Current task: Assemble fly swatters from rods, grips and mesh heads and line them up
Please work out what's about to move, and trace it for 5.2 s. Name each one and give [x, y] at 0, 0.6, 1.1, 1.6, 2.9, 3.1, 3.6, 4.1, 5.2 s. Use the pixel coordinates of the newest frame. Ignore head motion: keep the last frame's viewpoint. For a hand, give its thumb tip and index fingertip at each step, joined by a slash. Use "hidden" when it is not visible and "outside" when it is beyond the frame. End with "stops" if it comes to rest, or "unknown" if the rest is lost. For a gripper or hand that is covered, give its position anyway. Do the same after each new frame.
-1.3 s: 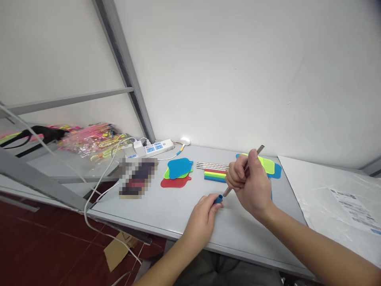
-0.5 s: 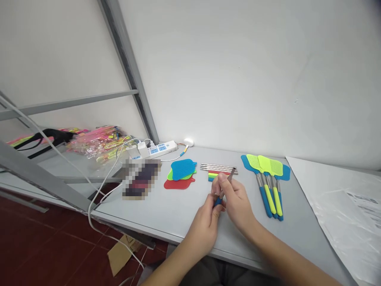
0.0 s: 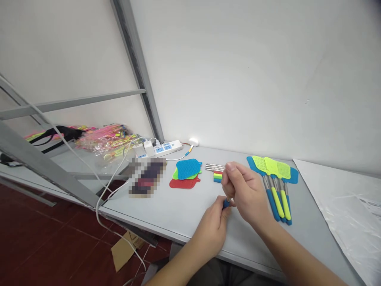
blue handle grip: [226, 205] [223, 204] [223, 205] [222, 205] [235, 197] [232, 198] [218, 198] [179, 212] [177, 211]
telescopic metal rod: [232, 191] hidden hidden hidden [250, 177] [246, 178] [232, 181] [168, 179] [163, 184]
blue mesh swatter head: [189, 168] [189, 168] [189, 168] [189, 168] [189, 168] [189, 168] [189, 168] [185, 170] [202, 212]
left hand: [229, 207]/[235, 206] [226, 204]/[233, 200] [225, 206]/[233, 200] [225, 205]/[232, 199] [231, 212]/[229, 219] [227, 213]/[223, 221] [218, 210]/[215, 216] [172, 185]/[182, 197] [170, 188]/[179, 199]
right hand: [229, 165]/[226, 186] [218, 169]/[217, 185] [217, 173]/[217, 189] [217, 172]/[218, 188] [256, 156]/[258, 164] [251, 160]/[252, 165] [234, 163]/[235, 167] [181, 173]/[181, 164] [196, 244]/[203, 222]

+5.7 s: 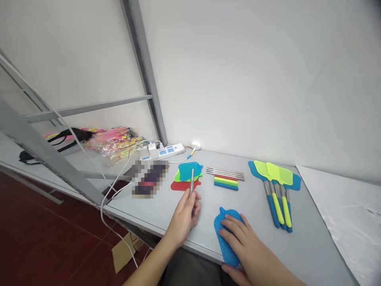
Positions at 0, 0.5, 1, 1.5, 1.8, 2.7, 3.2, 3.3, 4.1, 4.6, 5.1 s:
blue handle grip: [195, 215] [212, 218] [211, 216] [210, 213] [210, 213] hidden hidden hidden hidden outside outside
telescopic metal rod: [192, 180] [230, 207] [239, 227] [236, 221] [237, 222] [232, 221] [231, 218] [232, 221] outside outside outside
blue mesh swatter head: [230, 235] [269, 235] [282, 236] [279, 232] [278, 232] [272, 233] [271, 232] [272, 233] [322, 270] [342, 254] [320, 261]
left hand: [195, 192]/[200, 200] [220, 218]/[226, 208] [219, 222]/[228, 219] [213, 217]/[226, 212] [212, 217]/[226, 213] [210, 215]/[225, 211] [210, 215]/[224, 210] [208, 216]/[224, 210] outside outside outside
right hand: [228, 266]/[216, 236] [284, 226]/[277, 226] [304, 217]/[295, 222] [298, 217]/[293, 222] [298, 217]/[291, 221] [270, 221]/[283, 222] [269, 223]/[281, 220] [271, 224]/[283, 215] outside/[277, 284] outside outside

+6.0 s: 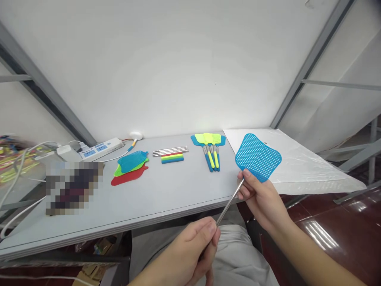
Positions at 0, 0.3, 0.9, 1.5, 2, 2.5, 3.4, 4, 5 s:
blue handle grip: hidden hidden hidden [98, 207] [94, 210] [58, 215] [105, 193] [78, 223] [60, 214]
telescopic metal rod: [230, 203] [226, 198] [236, 189] [221, 180] [215, 193] [217, 185] [228, 180] [224, 191] [220, 186]
blue mesh swatter head: [258, 158] [253, 149] [310, 137] [350, 148] [329, 179] hidden hidden hidden [333, 165]
left hand: [216, 222]/[218, 245] [212, 222]/[216, 244] [193, 223]/[185, 236] [157, 196]/[148, 205] [162, 195]/[155, 208] [129, 193]/[127, 209] [151, 197]/[167, 209] [116, 204]/[131, 209] [90, 196]/[113, 202]
right hand: [245, 170]/[241, 175] [223, 194]/[215, 203] [268, 159]/[261, 167] [277, 161]/[269, 166] [238, 184]/[230, 193] [263, 173]/[259, 180] [274, 170]/[275, 177] [271, 176]/[272, 185] [294, 166]/[286, 170]

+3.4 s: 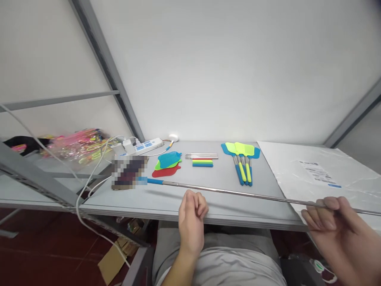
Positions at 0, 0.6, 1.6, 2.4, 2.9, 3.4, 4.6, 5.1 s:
blue handle grip: [150, 181] [136, 200] [131, 190] [201, 205] [194, 198] [219, 214] [180, 201] [206, 206]
telescopic metal rod: [262, 197] [260, 209] [256, 201] [316, 216] [314, 221] [330, 222] [260, 205] [267, 213]
blue mesh swatter head: hidden hidden outside hidden hidden hidden [372, 211] [362, 219]
left hand: [187, 195]/[198, 210] [159, 193]/[169, 201] [144, 182]/[158, 190] [225, 199]/[247, 201] [184, 188]/[195, 195] [210, 202]/[226, 215] [167, 184]/[176, 185] [200, 191]/[206, 204]
right hand: [332, 200]/[334, 210] [328, 206]/[328, 219] [369, 201]/[355, 205] [299, 213]/[289, 215] [291, 213]/[279, 211] [271, 217]/[265, 217] [306, 201]/[291, 201] [277, 210]/[259, 205]

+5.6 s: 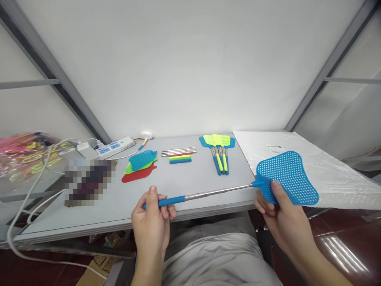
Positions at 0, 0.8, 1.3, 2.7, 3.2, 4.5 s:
blue handle grip: [166, 203] [213, 204] [226, 188] hidden hidden [221, 158]
telescopic metal rod: [218, 191] [244, 191] [228, 153] [215, 143] hidden [218, 143]
blue mesh swatter head: [286, 180] [296, 173] [230, 124] [209, 129] [211, 130] [215, 130]
left hand: [157, 186]/[166, 198] [216, 205]/[213, 213] [223, 176]/[235, 195] [204, 155]/[207, 157] [215, 164]/[217, 155] [215, 162]/[218, 154]
right hand: [270, 182]/[275, 194] [258, 181]/[246, 179] [220, 170]/[222, 182] [217, 151]/[217, 149] [218, 152]/[219, 151] [231, 165]/[227, 163]

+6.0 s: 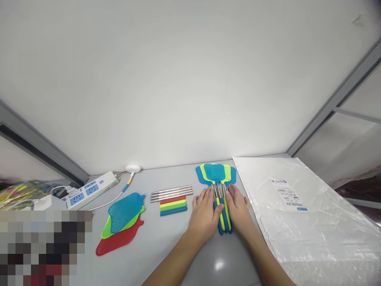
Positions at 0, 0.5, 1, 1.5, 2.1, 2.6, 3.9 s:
blue handle grip: [174, 211] [174, 211] [174, 211] [176, 216] [179, 234] [152, 244] [186, 239]
telescopic metal rod: [171, 189] [171, 189] [171, 189] [171, 189] [173, 193] [174, 190] [187, 215]
left hand: [222, 203]/[216, 189] [222, 206]/[216, 190] [167, 214]/[171, 208] [164, 236]/[166, 222] [169, 244]/[168, 240] [155, 248]/[147, 251] [190, 239]/[193, 243]
right hand: [227, 191]/[229, 184] [225, 193]/[227, 186] [226, 208]/[224, 199] [174, 198]/[174, 199] [170, 190]/[171, 192] [172, 190]/[172, 192] [170, 224]/[163, 235]

